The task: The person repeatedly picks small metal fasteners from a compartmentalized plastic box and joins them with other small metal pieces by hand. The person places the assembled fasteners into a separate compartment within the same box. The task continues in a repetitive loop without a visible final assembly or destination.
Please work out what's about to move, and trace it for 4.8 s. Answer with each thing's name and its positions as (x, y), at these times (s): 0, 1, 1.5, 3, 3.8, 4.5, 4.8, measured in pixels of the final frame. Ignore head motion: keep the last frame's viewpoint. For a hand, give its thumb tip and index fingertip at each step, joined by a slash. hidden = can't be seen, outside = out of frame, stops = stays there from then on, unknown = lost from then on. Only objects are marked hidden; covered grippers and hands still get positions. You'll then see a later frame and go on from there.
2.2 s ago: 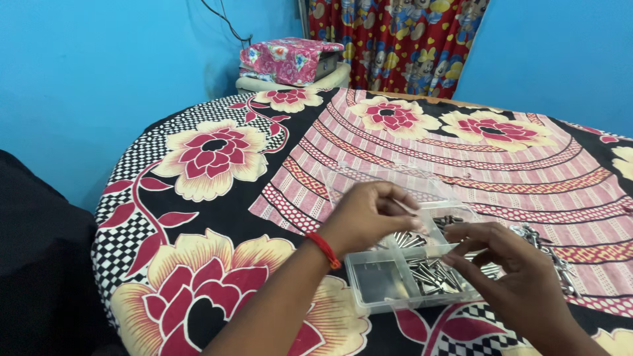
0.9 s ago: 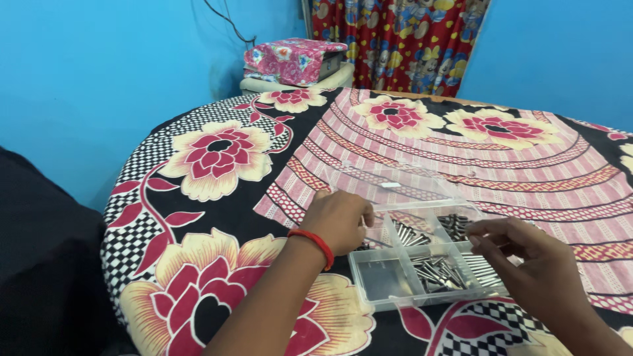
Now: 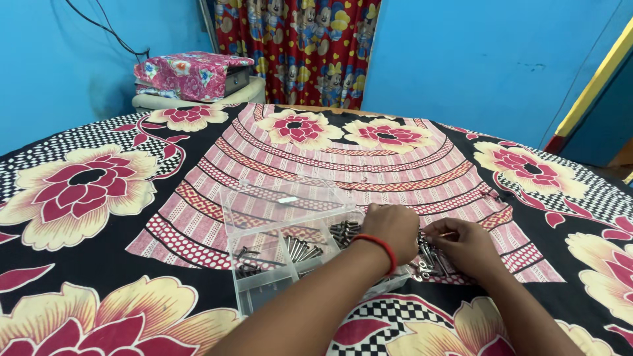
thin dark metal screw: hidden (382, 238) (328, 248) (253, 264) (266, 267) hidden hidden
left hand: (408, 241)/(405, 238) (372, 238)/(375, 233) (311, 249)/(317, 242) (238, 264)/(246, 254) (253, 263)/(257, 256) (394, 250)/(398, 250) (411, 250)/(411, 244)
right hand: (431, 238)/(429, 232) (410, 225)/(407, 217) (349, 257)/(341, 248) (331, 277)/(334, 271) (339, 266)/(338, 262) (450, 217)/(446, 215) (444, 217)/(439, 215)

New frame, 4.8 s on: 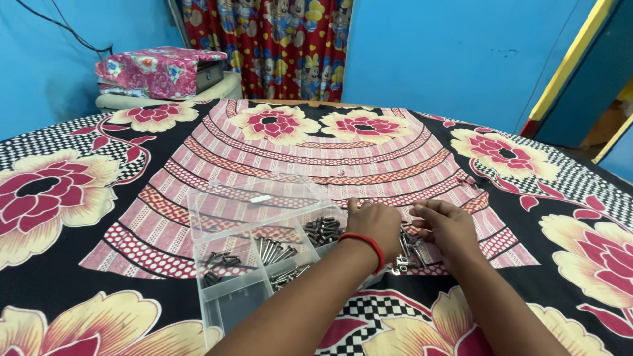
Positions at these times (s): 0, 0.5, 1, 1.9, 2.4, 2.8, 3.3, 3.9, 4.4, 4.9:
thin dark metal screw: hidden hidden hidden (289, 242) (288, 247) (304, 245) (291, 247) (287, 248) stops
left hand: (388, 245)/(387, 238) (395, 236)/(394, 230) (371, 218)/(369, 222) (302, 244)/(303, 244) (300, 244)/(309, 244) (298, 245)/(308, 243) (300, 252)/(304, 247) (302, 253)/(300, 245) (299, 252)/(298, 244) (298, 250)/(296, 243)
right hand: (420, 209)/(416, 206) (415, 213)/(411, 209) (402, 207)/(399, 204) (318, 255)/(316, 236) (314, 264)/(311, 238) (316, 263)/(312, 239) (315, 263)/(312, 231) (314, 262)/(312, 227) (319, 256)/(320, 220) (317, 252)/(314, 224)

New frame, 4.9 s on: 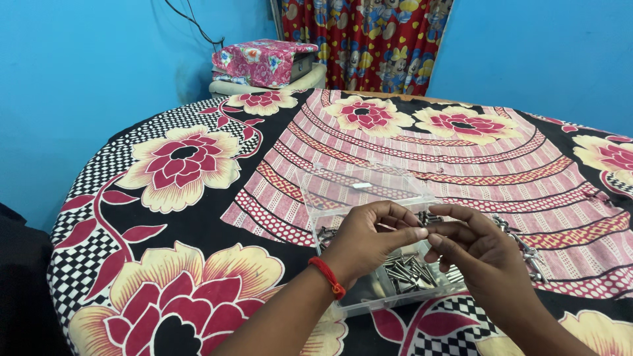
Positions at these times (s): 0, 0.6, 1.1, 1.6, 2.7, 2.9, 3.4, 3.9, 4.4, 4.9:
thin dark metal screw: (404, 229) (407, 230) (401, 226) (342, 240) hidden hidden hidden hidden hidden hidden
left hand: (422, 234)/(415, 228) (418, 231)/(421, 226) (413, 224)/(407, 230) (343, 228)/(341, 223) (321, 222)/(322, 225) (329, 221)/(331, 228) (463, 233)/(463, 233) (482, 236)/(489, 234) (479, 227)/(476, 222) (479, 238)/(473, 229)
right hand: (439, 240)/(432, 213) (438, 240)/(428, 215) (435, 243)/(429, 213) (431, 245)/(425, 223) (499, 215)/(495, 203) (503, 217)/(498, 205) (515, 232)/(513, 218) (509, 229)/(509, 220) (511, 229)/(511, 219) (524, 221)/(522, 213)

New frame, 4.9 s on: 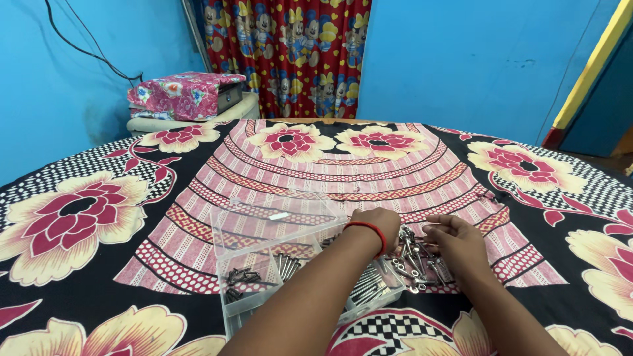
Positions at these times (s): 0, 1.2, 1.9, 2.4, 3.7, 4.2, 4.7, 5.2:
thin dark metal screw: hidden (309, 275) (285, 249) (256, 287) hidden hidden hidden hidden
left hand: (392, 251)/(387, 243) (297, 260)/(311, 261) (284, 247)/(289, 248) (250, 284)/(248, 276) (370, 253)/(371, 251) (409, 246)/(408, 236) (407, 233)/(404, 228) (388, 237)/(394, 218)
right hand: (429, 229)/(428, 221) (326, 278)/(323, 259) (328, 280)/(327, 260) (337, 272)/(335, 256) (433, 232)/(431, 225) (436, 229)/(433, 223) (430, 231)/(429, 224) (422, 227)/(424, 221)

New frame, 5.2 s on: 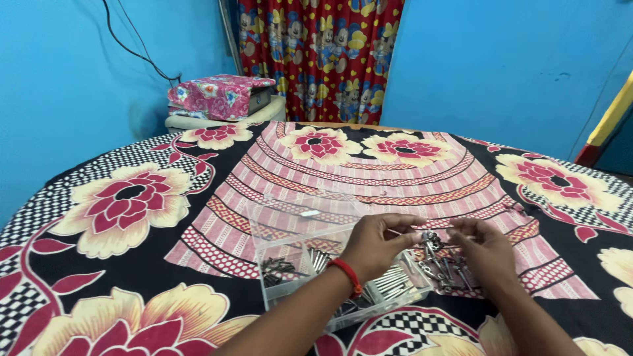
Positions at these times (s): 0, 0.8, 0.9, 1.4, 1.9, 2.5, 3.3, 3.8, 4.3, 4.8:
thin dark metal screw: (404, 233) (446, 225) (445, 226) (434, 228) (340, 242) (287, 277) hidden hidden hidden hidden
left hand: (420, 238)/(426, 221) (444, 236)/(444, 227) (446, 238)/(444, 226) (441, 238)/(436, 229) (341, 247)/(349, 238) (272, 277)/(282, 270) (351, 273)/(363, 268) (447, 243)/(450, 241) (440, 249)/(440, 241) (438, 243)/(434, 235)
right hand: (451, 233)/(453, 227) (460, 227)/(455, 225) (462, 228)/(457, 225) (450, 232)/(446, 224) (424, 238)/(421, 235) (428, 244)/(425, 243) (472, 229)/(469, 228) (472, 231)/(469, 227) (470, 229)/(466, 227) (461, 228)/(457, 227)

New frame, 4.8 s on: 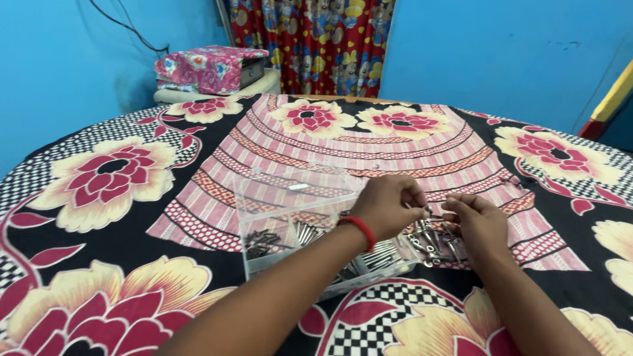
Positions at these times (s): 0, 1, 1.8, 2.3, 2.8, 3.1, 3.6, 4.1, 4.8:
thin dark metal screw: (419, 209) (338, 217) (330, 222) (271, 218) (265, 245) hidden hidden hidden hidden
small metal fastener: hidden hidden hidden hidden hidden hidden hidden (437, 222) (348, 218)
left hand: (425, 213)/(422, 205) (340, 224)/(344, 213) (334, 238)/(336, 213) (267, 218)/(265, 209) (250, 241)/(259, 239) (255, 230)/(267, 227) (364, 272)/(369, 259) (352, 245)/(359, 239) (338, 226)/(344, 215)
right hand: (452, 200)/(448, 199) (350, 247)/(352, 217) (343, 253)/(342, 226) (343, 256)/(340, 233) (344, 256)/(342, 234) (352, 247)/(352, 230) (453, 212)/(454, 203) (437, 221)/(439, 217) (363, 219)/(355, 209)

